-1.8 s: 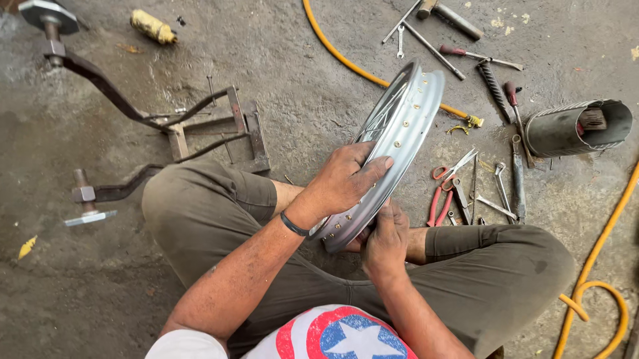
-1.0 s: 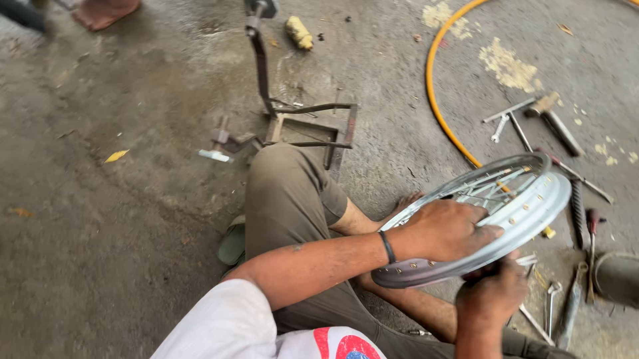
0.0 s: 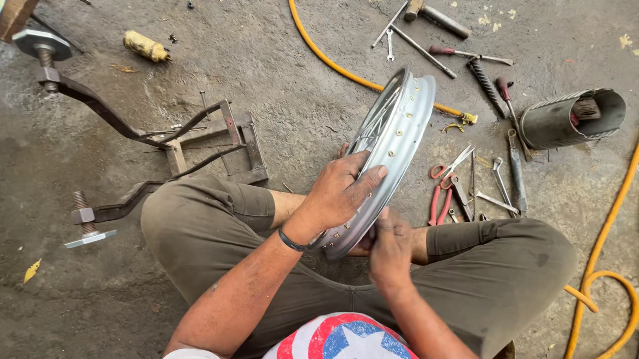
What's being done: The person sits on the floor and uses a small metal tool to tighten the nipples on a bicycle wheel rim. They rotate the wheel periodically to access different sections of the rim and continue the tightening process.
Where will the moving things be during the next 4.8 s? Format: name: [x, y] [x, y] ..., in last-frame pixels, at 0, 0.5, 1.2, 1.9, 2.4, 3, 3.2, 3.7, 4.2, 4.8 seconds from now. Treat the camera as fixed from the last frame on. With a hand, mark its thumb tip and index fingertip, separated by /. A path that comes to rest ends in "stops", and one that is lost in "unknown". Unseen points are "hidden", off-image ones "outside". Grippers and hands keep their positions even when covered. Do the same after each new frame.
silver spoked wheel rim: [385, 158] [375, 158] [378, 159] [384, 160] [380, 160] [368, 157] [372, 155] [374, 154] [384, 158] [391, 161]
small metal spoke wrench: hidden hidden hidden hidden hidden [385, 186] [379, 190] [405, 184] [411, 185] hidden
left hand: [381, 171]/[376, 175] [378, 161]/[376, 157] [378, 161]/[375, 159] [381, 168]/[375, 166] [379, 170]/[378, 165] [362, 176]/[359, 159] [361, 176]/[369, 173] [364, 184]/[373, 169] [374, 187]/[371, 169] [376, 198]/[365, 184]
right hand: [388, 203]/[376, 223] [386, 176]/[370, 192] [386, 186]/[371, 208] [384, 194]/[373, 222] [401, 161]/[395, 182] [393, 187]/[388, 196] [387, 192]/[382, 199] [392, 172]/[401, 186] [400, 184]/[400, 181] [391, 199]/[389, 191]

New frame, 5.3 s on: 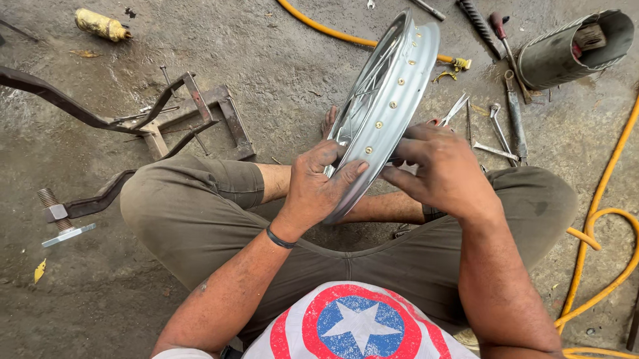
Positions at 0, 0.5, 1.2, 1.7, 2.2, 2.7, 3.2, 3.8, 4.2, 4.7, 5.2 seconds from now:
silver spoked wheel rim: [377, 118] [367, 113] [367, 113] [367, 116] [379, 121] [368, 123] [365, 116] [360, 107] [373, 121] [379, 114] [371, 117]
small metal spoke wrench: hidden [378, 156] [397, 133] [407, 119] [409, 139] [391, 165] [379, 154] [370, 155] [405, 145] [403, 152] [394, 147]
left hand: [362, 164]/[353, 162] [350, 156]/[341, 146] [353, 140]/[357, 137] [356, 151]/[355, 149] [367, 157]/[360, 140] [359, 156]/[359, 150] [356, 149]/[360, 140] [350, 138]/[348, 130] [362, 153]/[358, 162] [364, 143]/[358, 133] [361, 150]/[354, 143]
right hand: [387, 171]/[393, 157] [372, 162]/[371, 157] [385, 139]/[388, 135] [391, 131]/[391, 121] [400, 145]/[402, 144] [387, 171]/[394, 170] [375, 163]/[385, 164] [369, 162]/[391, 168] [408, 150]/[412, 154] [384, 147]/[381, 143] [380, 146]/[377, 139]

